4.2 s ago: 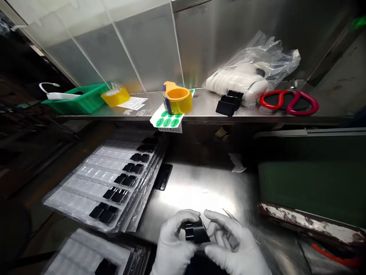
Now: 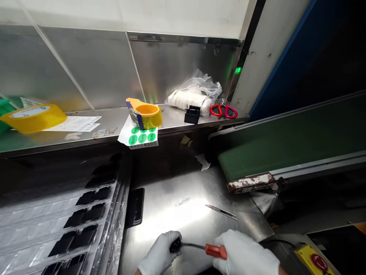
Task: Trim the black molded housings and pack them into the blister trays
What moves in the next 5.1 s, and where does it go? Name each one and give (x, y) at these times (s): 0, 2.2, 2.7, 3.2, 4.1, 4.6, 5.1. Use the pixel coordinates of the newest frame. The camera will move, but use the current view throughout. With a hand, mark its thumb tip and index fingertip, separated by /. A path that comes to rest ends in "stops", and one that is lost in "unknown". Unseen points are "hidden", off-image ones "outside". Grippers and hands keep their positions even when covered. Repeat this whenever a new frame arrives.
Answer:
black molded housing: (176, 244) (225, 231) (208, 245) (193, 254) (185, 272) (190, 259) (201, 261)
red air blow gun: (220, 251) hidden (290, 195) stops
left hand: (179, 252)/(182, 250) (242, 241)/(231, 231) (221, 250)/(211, 234) (210, 266)/(197, 245) outside/(187, 256) outside/(188, 235) (203, 271)/(206, 251)

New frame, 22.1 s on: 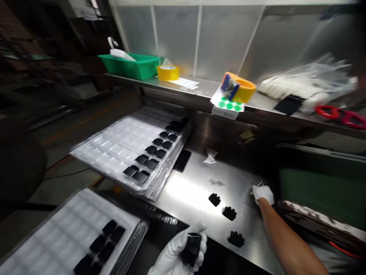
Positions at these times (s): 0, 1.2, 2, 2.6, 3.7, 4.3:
metal trimming knife: (257, 187) outside (247, 263) (262, 246) outside (221, 265)
black molded housing: (192, 248) outside outside outside outside (200, 268)
left hand: (191, 237)/(201, 230) outside outside outside outside outside/(214, 265)
right hand: (252, 185)/(256, 189) outside unknown

